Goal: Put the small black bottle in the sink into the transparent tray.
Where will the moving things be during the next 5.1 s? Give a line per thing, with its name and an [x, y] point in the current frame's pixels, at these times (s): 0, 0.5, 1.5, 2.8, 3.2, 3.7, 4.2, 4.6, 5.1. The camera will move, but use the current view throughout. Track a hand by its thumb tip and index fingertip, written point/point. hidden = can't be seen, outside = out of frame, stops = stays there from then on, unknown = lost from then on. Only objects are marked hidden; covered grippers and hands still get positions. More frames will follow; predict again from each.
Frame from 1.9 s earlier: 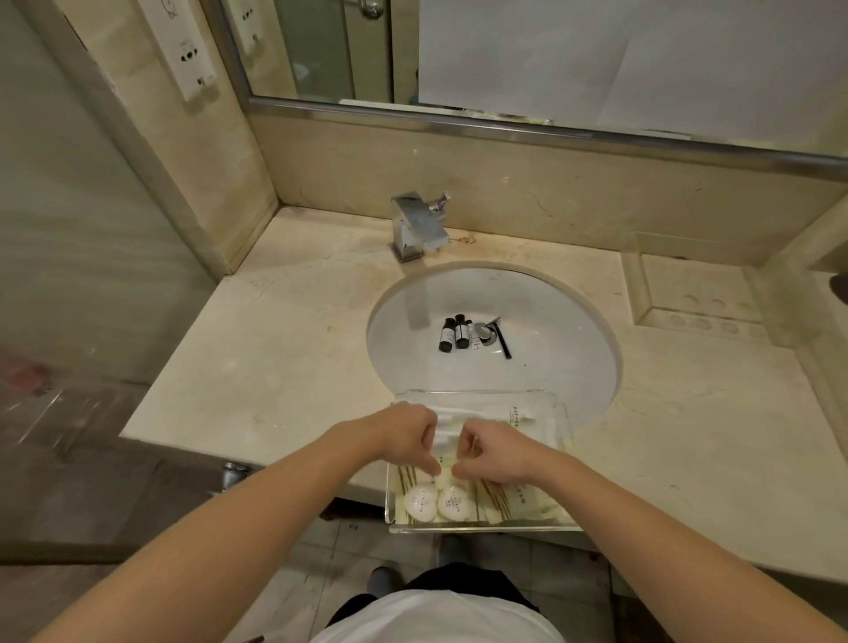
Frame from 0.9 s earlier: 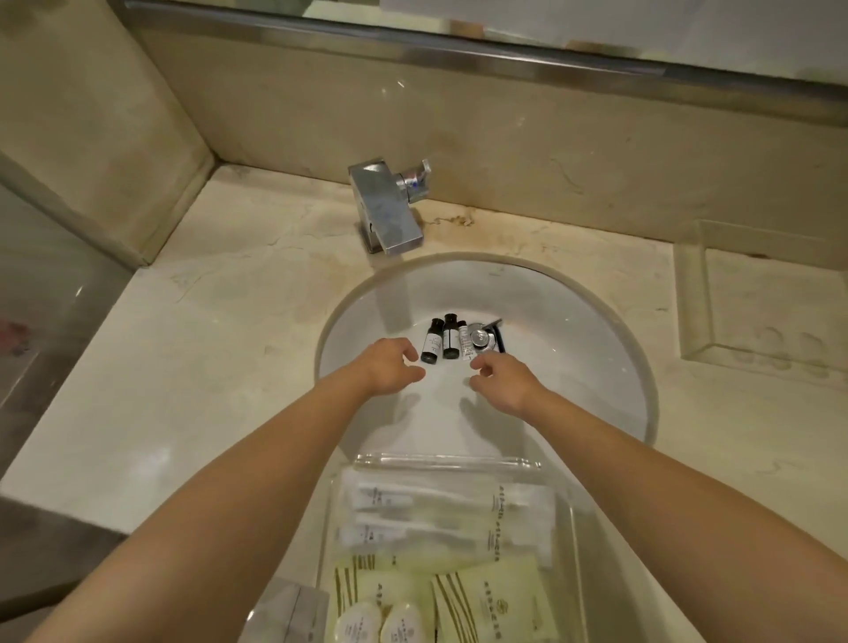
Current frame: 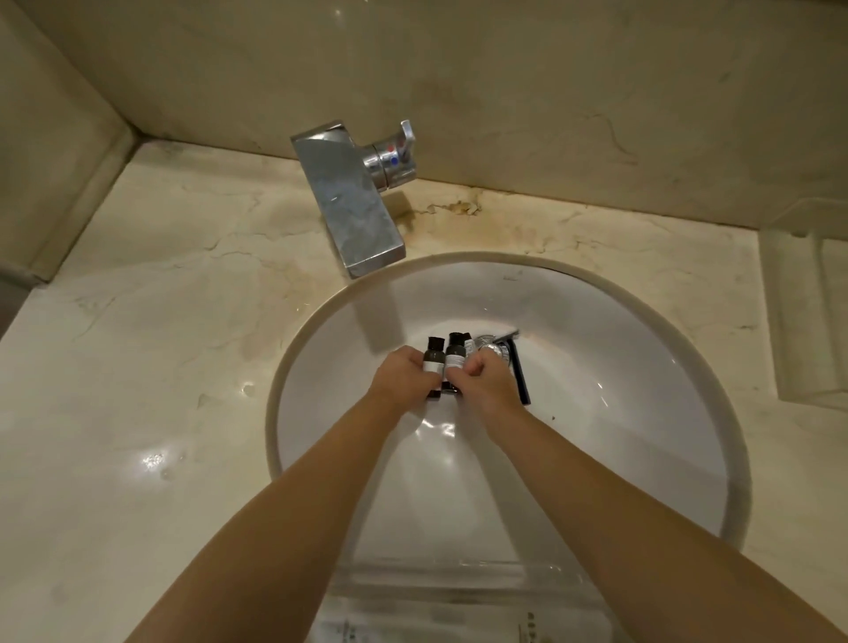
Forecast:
small black bottle with white label: [433, 365] [442, 378] [373, 548] outside outside outside outside hidden hidden
small black bottle with white label: [454, 361] [471, 380] [465, 586] outside outside outside outside outside outside
left hand: [444, 383]/[431, 373] [450, 404]/[437, 378] [368, 615]/[359, 575] outside outside outside outside outside outside
right hand: [449, 374]/[466, 372] [457, 401]/[450, 365] [468, 620]/[484, 622] outside outside outside outside outside outside

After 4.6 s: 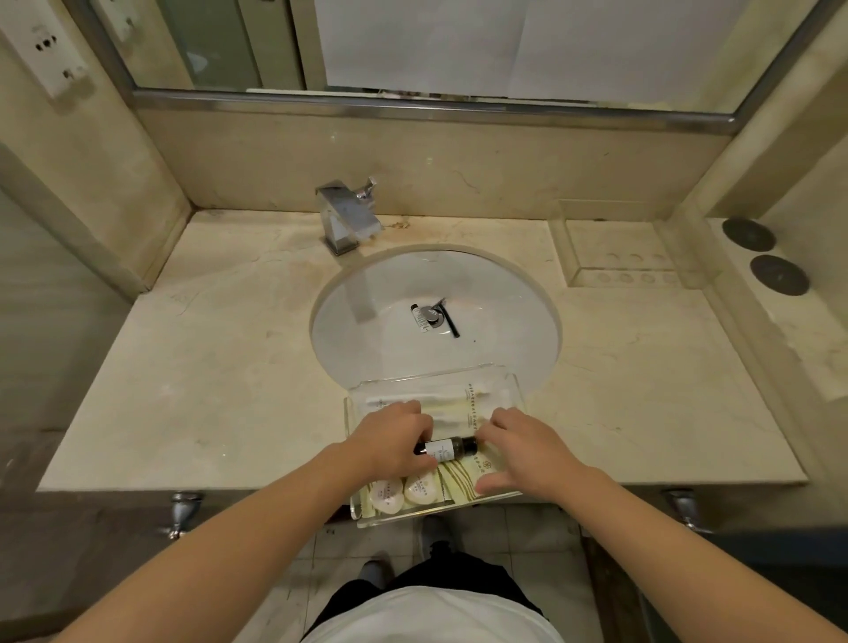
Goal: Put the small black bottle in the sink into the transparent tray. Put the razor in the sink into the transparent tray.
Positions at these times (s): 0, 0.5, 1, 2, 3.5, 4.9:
small white tube with black cap: [419, 317] [419, 317] [419, 317] [419, 317] [429, 323] [468, 422]
black disposable razor: [448, 318] [448, 318] [448, 318] [448, 318] [459, 321] [469, 382]
left hand: [439, 455]/[427, 439] [436, 446]/[424, 432] [436, 444]/[423, 432] [412, 325]/[410, 321] [409, 329]/[416, 322] [453, 426]/[447, 416]
right hand: [472, 485]/[475, 432] [464, 484]/[483, 435] [459, 464]/[486, 423] [464, 338]/[462, 334] [465, 328]/[462, 328] [481, 400]/[486, 404]

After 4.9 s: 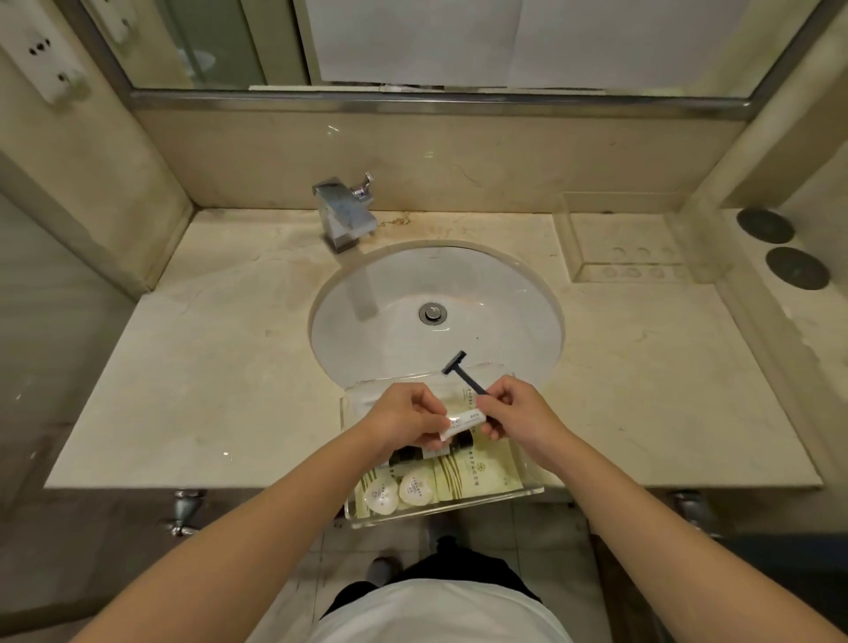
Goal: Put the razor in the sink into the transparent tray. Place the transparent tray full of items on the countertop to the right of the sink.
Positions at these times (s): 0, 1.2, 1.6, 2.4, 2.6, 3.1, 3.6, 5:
small white tube with black cap: [462, 423] [474, 470] stops
black disposable razor: [469, 381] [494, 411] [474, 443] [496, 437] stops
transparent tray of toiletries: [436, 443] [436, 443] [436, 443] [438, 442] [439, 443] [469, 391] [595, 346] [609, 296]
left hand: [447, 427]/[442, 418] [454, 464]/[454, 458] [429, 430]/[431, 427] [340, 397]/[329, 391] [337, 411]/[335, 434] [384, 367]/[389, 385] [532, 314]/[542, 316] [590, 284]/[568, 292]
right hand: [477, 400]/[482, 404] [506, 411]/[482, 411] [479, 447]/[479, 444] [516, 397]/[521, 389] [529, 401]/[524, 422] [574, 363]/[566, 379] [701, 330]/[692, 339] [713, 297]/[706, 291]

